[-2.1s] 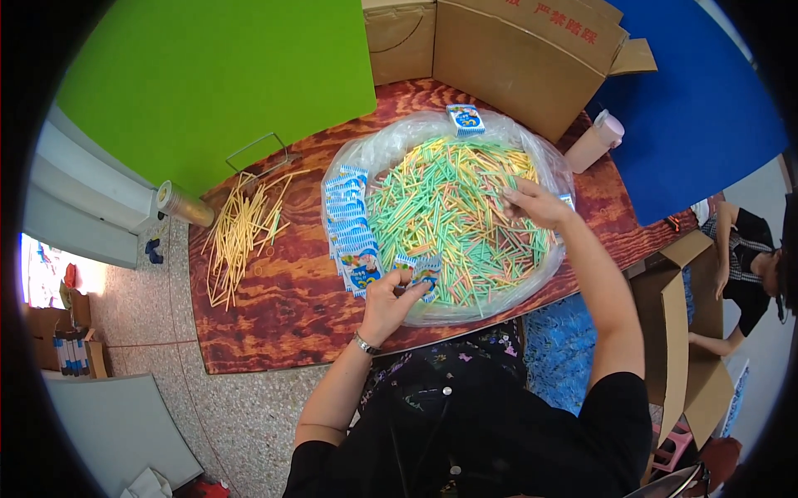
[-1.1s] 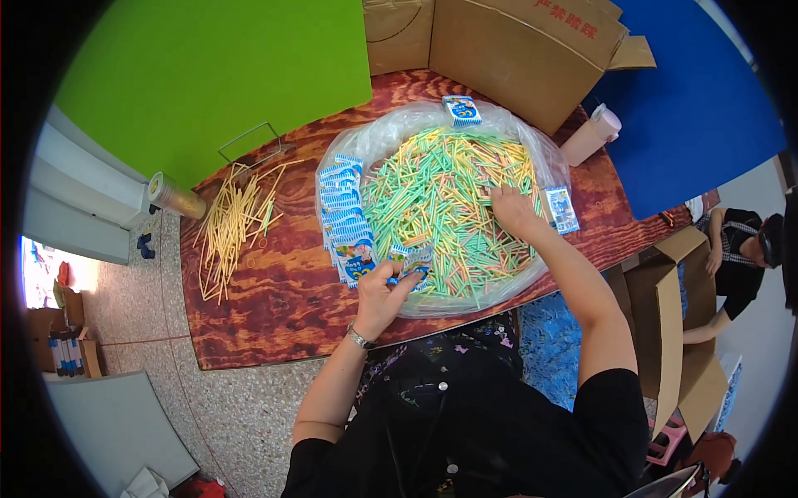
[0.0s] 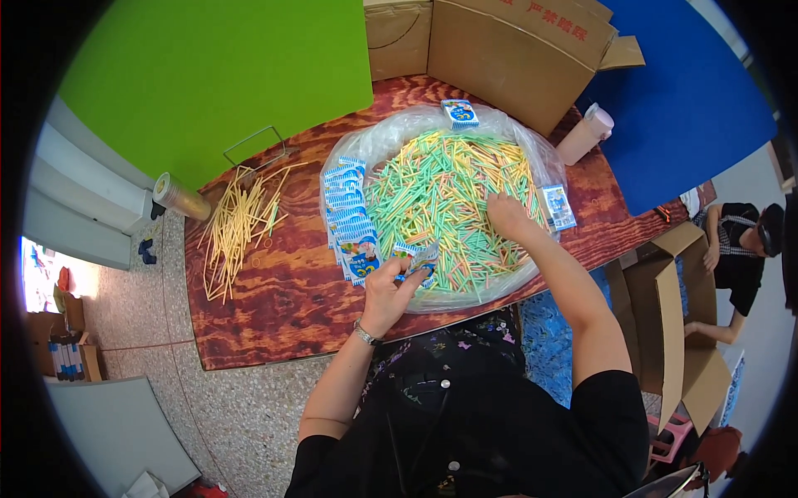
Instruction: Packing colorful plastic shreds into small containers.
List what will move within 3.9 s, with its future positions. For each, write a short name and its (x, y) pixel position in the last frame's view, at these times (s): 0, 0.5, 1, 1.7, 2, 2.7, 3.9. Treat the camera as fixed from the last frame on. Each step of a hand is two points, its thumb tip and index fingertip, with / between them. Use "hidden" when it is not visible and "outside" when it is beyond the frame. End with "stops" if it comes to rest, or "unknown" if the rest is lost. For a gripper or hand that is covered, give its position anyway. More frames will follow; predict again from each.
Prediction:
blue and white packet: (419, 260) (416, 260) (410, 260) (411, 254) (410, 256) (412, 255) (402, 275)
bunch of colorful plastic sticks: hidden hidden (502, 206) (445, 235) (431, 237) (420, 246) hidden
left hand: (420, 273)/(413, 272) (419, 272)/(408, 272) (412, 271)/(405, 270) (414, 263)/(400, 257) (412, 264)/(398, 260) (414, 270)/(403, 256) (372, 281)/(373, 269)
right hand: (495, 211)/(496, 206) (507, 199)/(503, 198) (511, 211)/(513, 207) (461, 244)/(464, 228) (452, 240)/(454, 227) (443, 248)/(425, 219) (404, 255)/(408, 238)

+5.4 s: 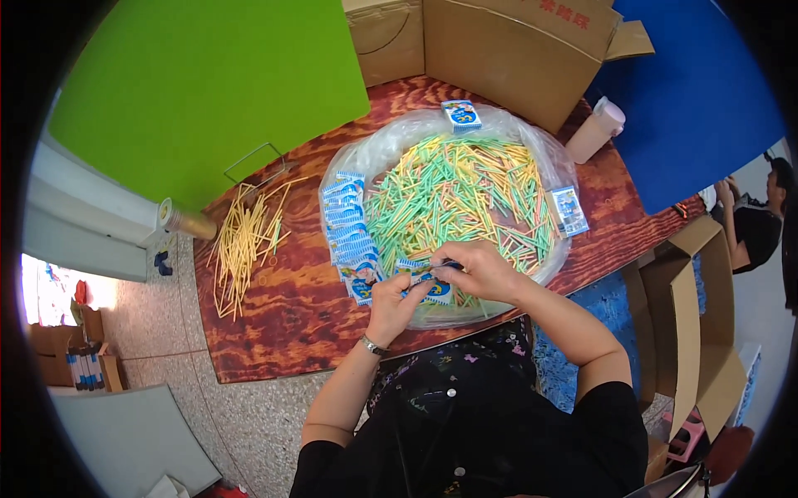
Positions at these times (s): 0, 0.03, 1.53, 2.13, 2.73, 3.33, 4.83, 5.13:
blue and white packet: (421, 275) (423, 275) (426, 266) (426, 269) (430, 274) (419, 265) (405, 289) (409, 286)
bunch of colorful plastic sticks: hidden hidden hidden (517, 195) (494, 215) (457, 249) hidden hidden
left hand: (426, 285)/(425, 282) (427, 283)/(425, 281) (429, 277)/(420, 277) (428, 280)/(417, 282) (428, 282)/(421, 279) (421, 273)/(408, 271) (382, 300)/(378, 288) (387, 300)/(382, 287)
right hand: (438, 275)/(435, 260) (440, 274)/(436, 260) (514, 198)/(521, 190) (525, 207)/(530, 208) (523, 227)/(526, 226) (461, 262)/(472, 246) (414, 276)/(417, 257) (426, 275)/(430, 254)

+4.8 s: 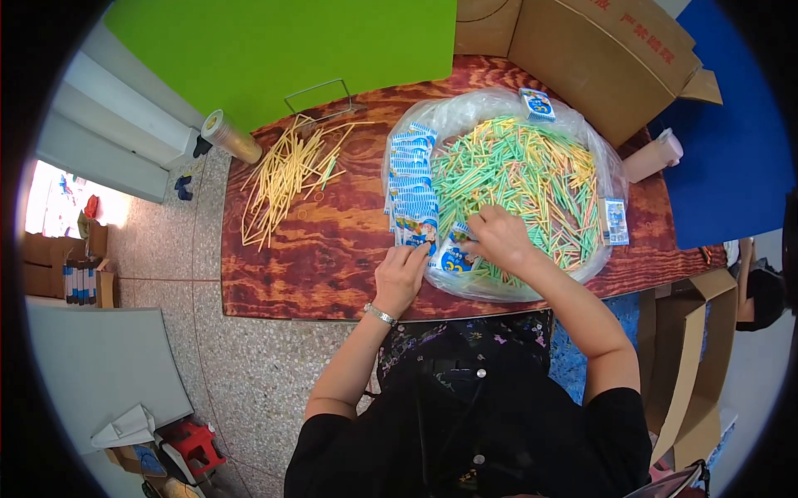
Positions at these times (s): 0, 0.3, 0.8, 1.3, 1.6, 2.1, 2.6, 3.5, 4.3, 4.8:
blue and white packet: (458, 254) (459, 252) (477, 260) stops
blue and white packet: (414, 235) (419, 237) (418, 239) (487, 245) (498, 247) (496, 242) (482, 243) (487, 245) stops
left hand: (428, 260)/(428, 247) (432, 262)/(432, 247) (435, 265)/(434, 248) (484, 257)/(473, 257) (489, 256)/(482, 254) (494, 255)/(474, 257) (484, 255)/(460, 258) (487, 257)/(466, 258) (490, 264)/(468, 265) (489, 260)/(469, 256)
right hand: (466, 244)/(474, 226) (476, 246)/(486, 226) (490, 240)/(485, 221) (503, 250)/(506, 239) (517, 252)/(513, 239) (511, 244)/(508, 232) (528, 161)/(536, 155) (541, 165)/(545, 164) (568, 212)/(576, 213) (572, 219)/(575, 220)

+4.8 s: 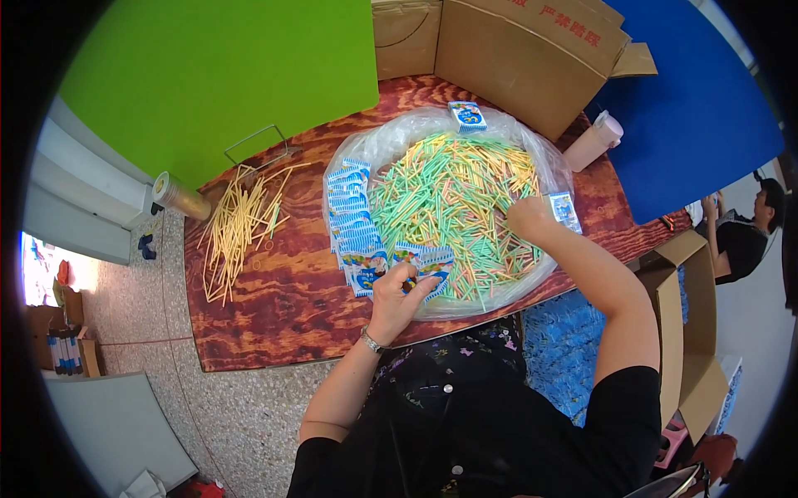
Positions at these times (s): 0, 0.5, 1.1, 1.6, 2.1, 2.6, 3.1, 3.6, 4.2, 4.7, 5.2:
blue and white packet: (431, 269) (424, 268) (418, 266) (415, 262) (415, 259) (412, 260) (413, 250) (410, 255) (419, 259) (425, 246) (417, 253)
bunch of colorful plastic sticks: hidden hidden (498, 213) (444, 244) (441, 243) (430, 247) (442, 237) (433, 245) (439, 246) (442, 233) hidden
left hand: (434, 281)/(415, 280) (425, 274)/(412, 275) (420, 270)/(410, 266) (421, 266)/(408, 263) (422, 265)/(410, 263) (420, 264)/(421, 264) (417, 260)/(410, 254) (413, 260)/(406, 255) (412, 267)/(411, 251) (427, 250)/(425, 233) (400, 258)/(406, 239)
right hand: (517, 219)/(520, 219) (526, 207)/(527, 206) (500, 228)/(507, 218) (455, 252)/(456, 234) (449, 259)/(452, 242) (452, 249)/(430, 233) (448, 256)/(444, 235) (456, 253)/(462, 236) (459, 256)/(472, 235) (469, 235)/(452, 207) (440, 248)/(421, 224)

